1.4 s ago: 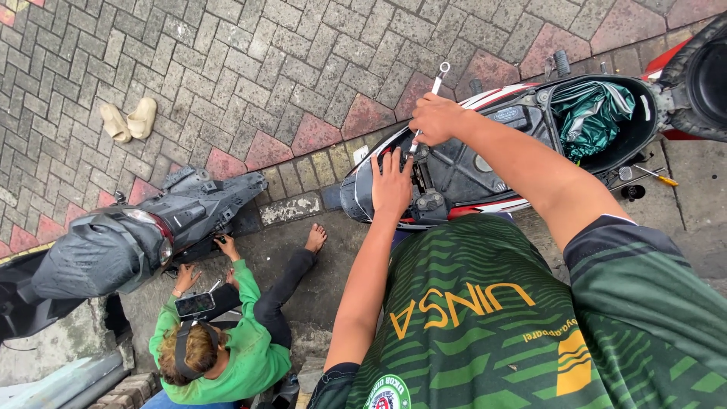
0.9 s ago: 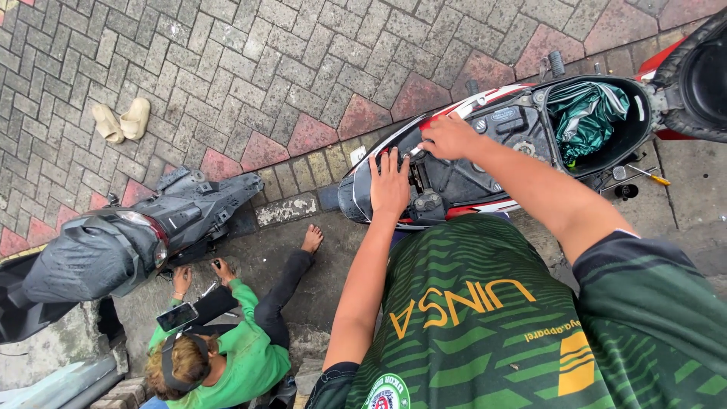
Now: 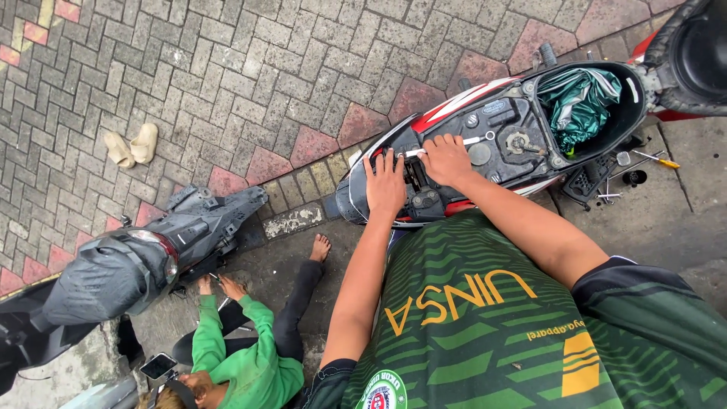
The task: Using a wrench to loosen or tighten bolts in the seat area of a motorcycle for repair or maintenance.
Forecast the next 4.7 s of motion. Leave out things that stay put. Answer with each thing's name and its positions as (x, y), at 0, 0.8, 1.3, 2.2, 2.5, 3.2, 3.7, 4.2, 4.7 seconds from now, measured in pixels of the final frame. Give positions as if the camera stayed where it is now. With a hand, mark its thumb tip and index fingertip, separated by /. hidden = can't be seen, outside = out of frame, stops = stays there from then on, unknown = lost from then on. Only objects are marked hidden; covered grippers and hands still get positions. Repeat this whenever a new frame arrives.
silver ring wrench: (448, 144) (452, 145) (465, 131) (458, 145) (448, 174) (455, 129) (452, 116) (451, 116) (459, 129)
right hand: (420, 156)/(430, 152) (427, 150)/(434, 148) (440, 144)/(445, 139) (432, 152)/(431, 150) (430, 161)/(423, 150) (425, 143)/(426, 143) (425, 146)/(427, 147) stops

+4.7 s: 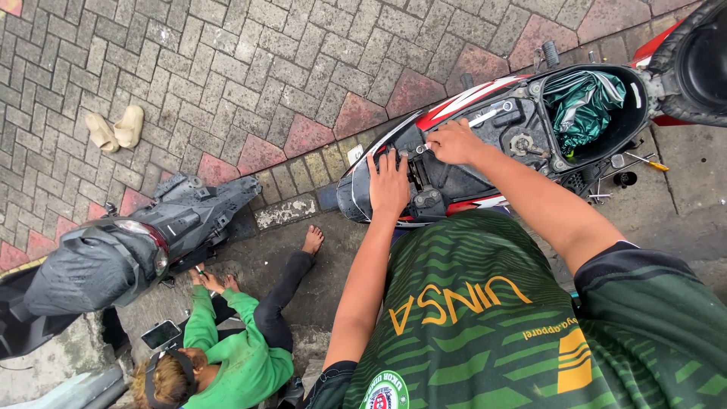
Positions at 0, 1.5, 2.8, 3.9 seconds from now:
silver ring wrench: (463, 127) (428, 102) (461, 108) (602, 143)
left hand: (406, 180)/(404, 158) (405, 180)/(403, 158) (408, 174)/(408, 158) (372, 198)/(343, 203)
right hand: (426, 144)/(430, 146) (418, 145)/(425, 138) (431, 129)/(436, 126) (603, 132)/(589, 141)

